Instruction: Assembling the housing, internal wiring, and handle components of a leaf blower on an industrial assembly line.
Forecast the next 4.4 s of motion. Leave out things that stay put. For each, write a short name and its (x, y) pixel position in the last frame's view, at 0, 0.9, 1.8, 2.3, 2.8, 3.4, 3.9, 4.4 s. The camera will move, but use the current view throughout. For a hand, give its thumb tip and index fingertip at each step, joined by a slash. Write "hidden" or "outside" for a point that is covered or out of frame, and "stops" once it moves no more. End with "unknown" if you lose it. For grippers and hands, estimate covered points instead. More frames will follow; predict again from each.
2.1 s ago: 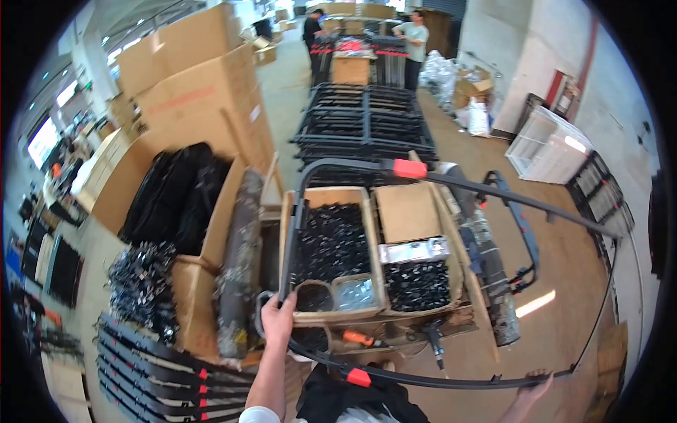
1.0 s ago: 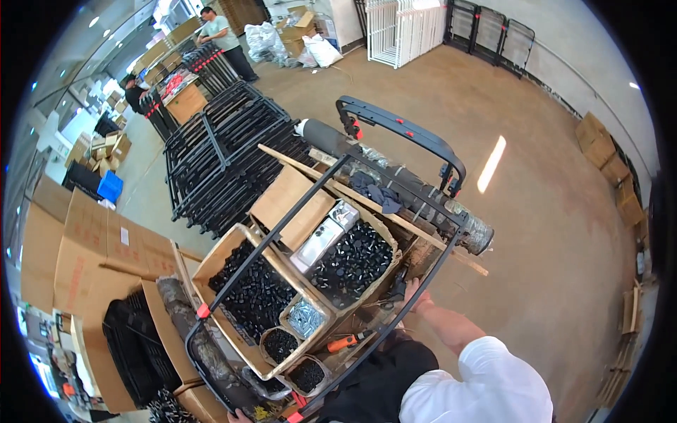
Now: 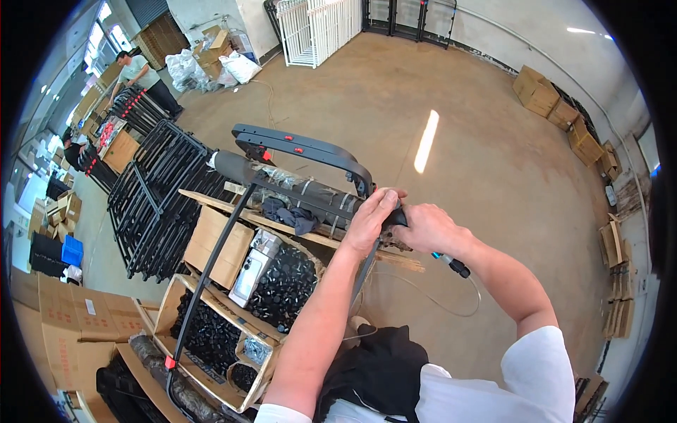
pneumatic drill with air hose: (402, 220) (392, 227) (207, 157) (211, 150) (208, 158) (184, 174) (185, 379) (196, 401)
left hand: (395, 196)/(406, 196) (392, 203)/(399, 201) (225, 143)/(233, 144) (227, 145)/(235, 146) (227, 150)/(234, 151) (213, 199)/(226, 201) (195, 351)/(213, 347) (204, 377)/(216, 379)
right hand: (398, 233)/(410, 229) (397, 241)/(403, 243) (237, 167)/(247, 162) (239, 166)/(247, 163) (243, 173)/(252, 172) (234, 171)/(243, 162) (236, 363)/(210, 350) (231, 392)/(211, 375)

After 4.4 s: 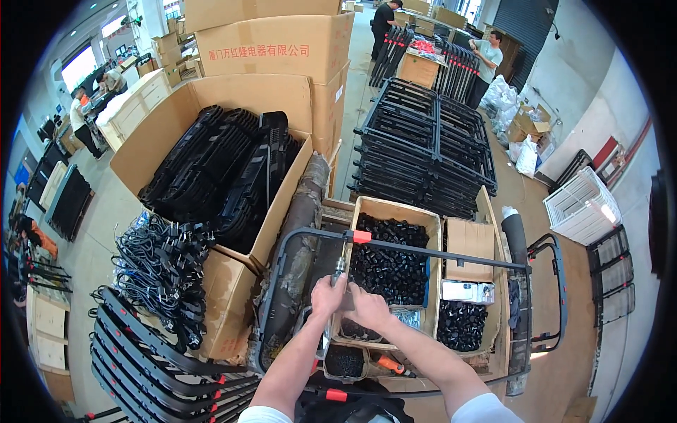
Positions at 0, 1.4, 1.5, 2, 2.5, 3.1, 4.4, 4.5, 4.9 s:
pneumatic drill with air hose: (341, 291) (342, 284) (342, 282) (343, 278) (341, 282) (338, 286) (354, 286) stops
left hand: (344, 276)/(336, 285) (347, 271)/(335, 281) (348, 270)/(335, 280) (349, 268)/(333, 273) (352, 273)/(329, 276) (349, 278)/(325, 279) (361, 279)/(341, 278) (361, 278)/(341, 277) unknown
right hand: (343, 314)/(353, 285) (348, 309)/(357, 278) (347, 308)/(357, 276) (346, 304)/(355, 278) (344, 305)/(350, 289) (341, 310)/(347, 292) (357, 312)/(367, 284) stops

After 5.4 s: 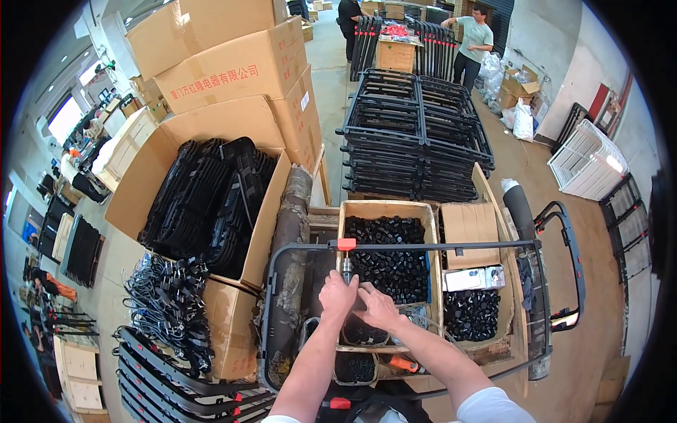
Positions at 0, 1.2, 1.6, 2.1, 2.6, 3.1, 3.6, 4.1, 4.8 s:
pneumatic drill with air hose: (350, 289) (352, 318) (347, 419) outside (330, 420) (330, 417) (326, 420) outside (339, 422)
left hand: (357, 277)/(338, 279) (359, 309)/(340, 311) (352, 418)/(348, 416) (335, 417)/(335, 418) (335, 415)/(331, 414) (335, 410)/(329, 408) (333, 412)/(327, 410) (335, 418)/(332, 419) (345, 415)/(343, 419)
right hand: (356, 312)/(358, 293) (362, 346)/(362, 323) outside/(358, 421) outside outside/(343, 419) outside/(342, 419) outside outside outside/(355, 421)

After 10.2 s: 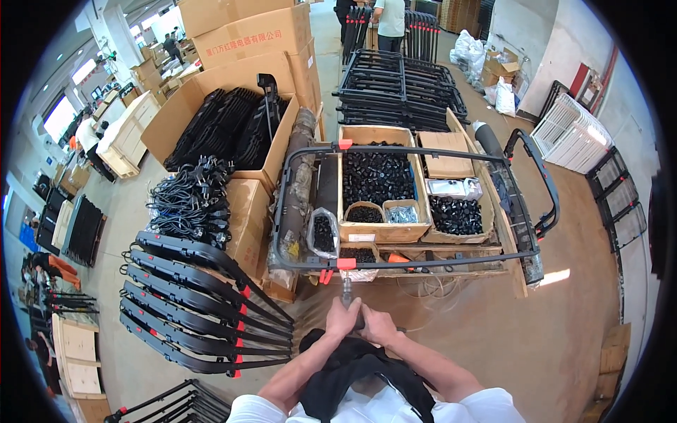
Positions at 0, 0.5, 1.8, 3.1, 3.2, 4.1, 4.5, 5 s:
pneumatic drill with air hose: (352, 308) (349, 309) (351, 311) (352, 321) (352, 323) (350, 322) (345, 310) (346, 310)
left hand: (356, 300)/(343, 306) (356, 300)/(347, 306) (357, 302)/(345, 307) (361, 317)/(348, 316) (359, 319)/(348, 316) (357, 315)/(352, 316) (351, 303)/(349, 312) (353, 301)/(345, 307)
right hand: (360, 328)/(360, 304) (358, 333)/(359, 312) (360, 328)/(360, 305) (364, 343)/(361, 315) (366, 347)/(362, 318) (364, 349)/(363, 323) (359, 337)/(361, 318) (355, 332)/(358, 312)

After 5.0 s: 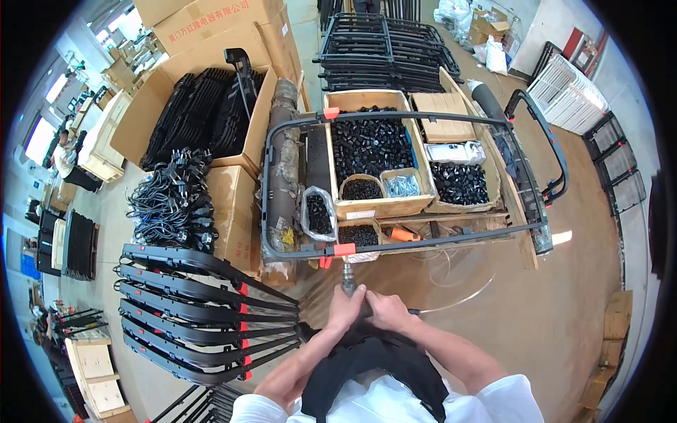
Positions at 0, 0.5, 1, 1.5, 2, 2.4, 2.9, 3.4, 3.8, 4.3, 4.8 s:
pneumatic drill with air hose: (353, 295) (353, 294) (353, 296) (351, 301) (405, 309) (491, 246) (492, 221) (506, 207) (518, 194) (534, 176) (534, 176)
small black plastic end cap: hidden hidden hidden hidden hidden hidden hidden (478, 127) (494, 120) stops
small black plastic end cap: hidden hidden hidden hidden hidden hidden hidden hidden hidden (518, 206) (545, 232)
left hand: (361, 286)/(352, 291) (360, 286)/(348, 291) (359, 288)/(349, 290) (358, 296)/(348, 297) (388, 316)/(380, 311) (458, 210)/(456, 208) (447, 212)/(445, 202) (483, 130)/(479, 128) (496, 122)/(495, 117) stops
right hand: (365, 318)/(366, 296) (362, 318)/(365, 290) (364, 320)/(360, 296) (364, 328)/(361, 305) (404, 340)/(405, 316) (474, 268)/(483, 259) (480, 256)/(485, 244) (472, 194)/(472, 195) (476, 193)/(477, 189) (514, 205)/(513, 197) (542, 236)/(545, 228)

